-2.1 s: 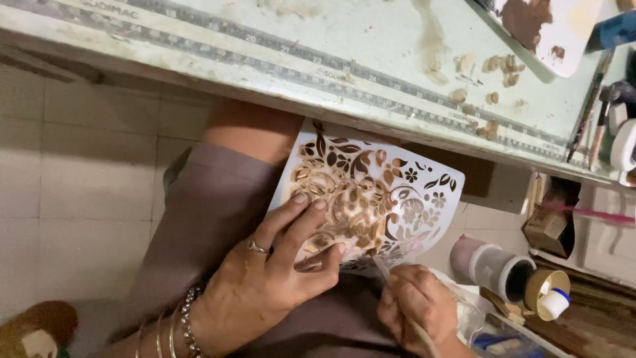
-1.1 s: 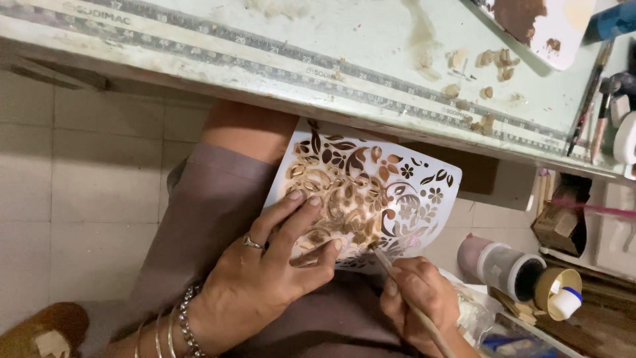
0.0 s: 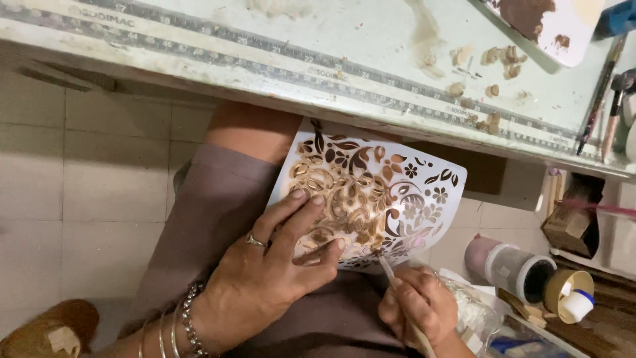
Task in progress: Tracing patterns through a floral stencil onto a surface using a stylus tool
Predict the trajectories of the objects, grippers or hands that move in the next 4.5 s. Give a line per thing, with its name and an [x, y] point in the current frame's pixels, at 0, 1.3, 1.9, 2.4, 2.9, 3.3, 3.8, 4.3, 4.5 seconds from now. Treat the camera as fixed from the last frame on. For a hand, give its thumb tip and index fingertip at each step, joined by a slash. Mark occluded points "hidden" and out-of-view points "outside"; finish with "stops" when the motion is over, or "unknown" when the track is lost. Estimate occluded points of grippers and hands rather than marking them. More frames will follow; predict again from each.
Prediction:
wooden-handled stencil brush: [407, 308] [407, 311] [407, 310] [403, 309] [393, 308] [393, 309] [397, 306] [394, 306] [399, 303]
right hand: [387, 292]/[400, 286] [388, 296]/[400, 285] [390, 298]/[401, 287] [381, 294]/[393, 281] [375, 290]/[385, 281] [372, 293]/[382, 284] [371, 281]/[385, 273] [372, 285]/[382, 280] [378, 280]/[387, 276]

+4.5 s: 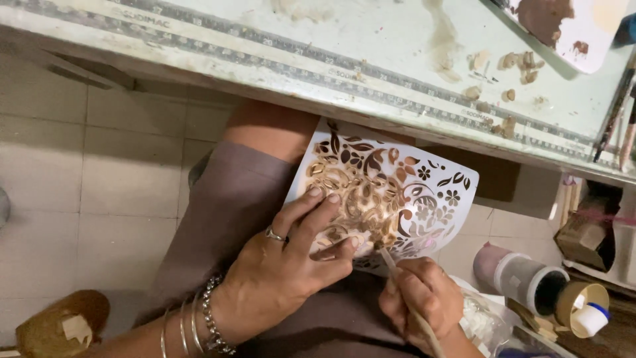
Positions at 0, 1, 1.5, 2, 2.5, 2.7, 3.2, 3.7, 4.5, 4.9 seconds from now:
wooden-handled stencil brush: [410, 302] [396, 306] [394, 308] [388, 310] [402, 313] [408, 309] [399, 313] [398, 315] stops
right hand: [390, 280]/[400, 275] [374, 285]/[385, 279] [378, 285]/[384, 281] [373, 283]/[380, 282] [382, 297]/[392, 291] [388, 296]/[400, 283] [381, 290]/[392, 284] [381, 288]/[389, 286] [382, 287]/[396, 287] [379, 297]/[393, 292]

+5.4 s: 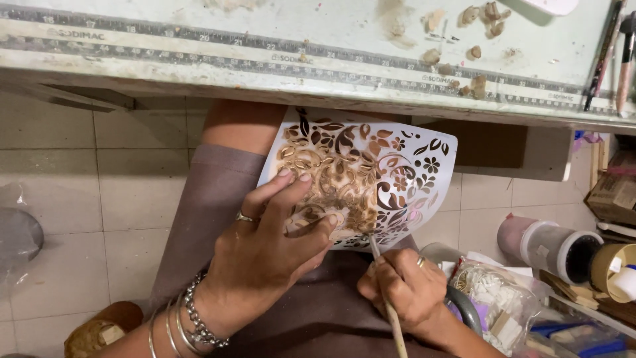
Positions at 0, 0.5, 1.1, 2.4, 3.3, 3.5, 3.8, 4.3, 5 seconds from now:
wooden-handled stencil brush: [388, 298] [384, 298] [390, 300] [407, 292] [392, 291] [394, 292] [391, 290] [398, 283] [405, 272]
left hand: [324, 228]/[324, 226] [322, 234]/[325, 229] [322, 233]/[325, 228] [322, 225]/[323, 230] [303, 228]/[326, 229] [312, 233]/[324, 226] stops
right hand: [369, 264]/[383, 267] [365, 267]/[375, 267] [367, 268]/[381, 266] [381, 263]/[393, 258] [365, 261]/[378, 258] [365, 268]/[368, 252] [361, 263]/[371, 255] [369, 255]/[379, 246] [368, 246]/[377, 240]

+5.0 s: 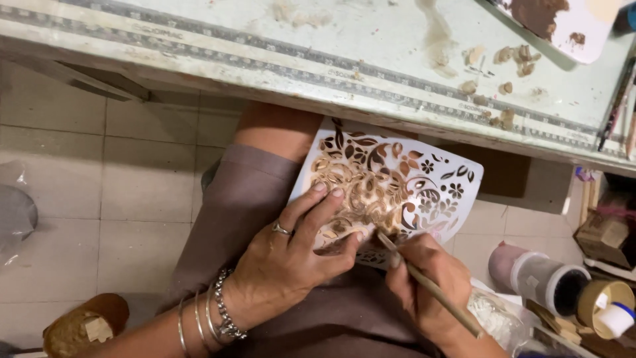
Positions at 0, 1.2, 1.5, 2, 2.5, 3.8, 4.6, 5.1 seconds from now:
wooden-handled stencil brush: [429, 285] [401, 306] [399, 306] [399, 307] [424, 308] [437, 308] outside outside
white floral stencil sheet: [386, 193] [382, 193] [384, 192] [384, 193] [384, 195] [390, 197] [390, 206] [384, 196]
left hand: [345, 237]/[356, 235] [353, 237]/[356, 235] [347, 236]/[356, 235] [349, 239]/[355, 238] [344, 238]/[356, 238] [358, 240]/[358, 243] [366, 237]/[379, 230] [359, 227]/[350, 198]
right hand: [394, 257]/[402, 253] [374, 281]/[375, 262] [376, 276]/[384, 266] [378, 279]/[389, 272] [401, 275]/[410, 276] [411, 297]/[405, 272] outside outside

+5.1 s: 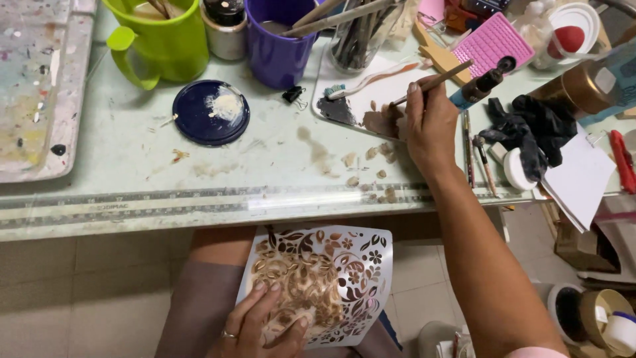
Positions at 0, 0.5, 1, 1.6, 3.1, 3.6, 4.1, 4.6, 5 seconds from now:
wooden-handled stencil brush: [430, 84] [416, 102] [393, 131] [364, 145] outside outside outside [381, 355] outside
white floral stencil sheet: [316, 285] [312, 287] [313, 290] [310, 289] hidden hidden [319, 285] [299, 285] [287, 284]
left hand: [302, 321]/[286, 297] [298, 341]/[294, 337] [296, 334]/[297, 334] [293, 333]/[293, 331] unknown
right hand: [416, 86]/[415, 92] [423, 89]/[425, 103] [367, 136]/[365, 133] [344, 154]/[347, 157] outside outside outside/[620, 103] [347, 346]/[349, 345] outside/[336, 350]

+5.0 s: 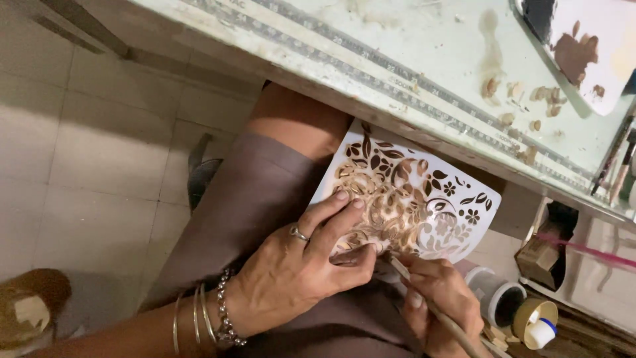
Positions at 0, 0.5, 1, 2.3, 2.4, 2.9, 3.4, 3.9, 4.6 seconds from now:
wooden-handled stencil brush: [435, 310] [439, 309] [405, 298] [438, 294] [437, 295] [444, 298] [486, 300] [441, 297] [444, 283]
white floral stencil sheet: [399, 199] [400, 204] [401, 202] [416, 222] [420, 219] [421, 226] [412, 225] stops
left hand: [351, 248]/[374, 248] [353, 268]/[367, 220] [348, 264]/[362, 212] [384, 293]/[370, 249] [406, 293]/[403, 253] [392, 274]/[408, 240] [389, 272]/[409, 240] [385, 271]/[405, 241] [379, 264]/[408, 258]
right hand: [416, 294]/[406, 284] [417, 293]/[409, 284] [374, 282]/[385, 275] [395, 295]/[408, 284] [397, 295]/[409, 284] [413, 304]/[416, 291] [467, 292]/[448, 268] [414, 286]/[414, 274] [408, 275]/[420, 273]

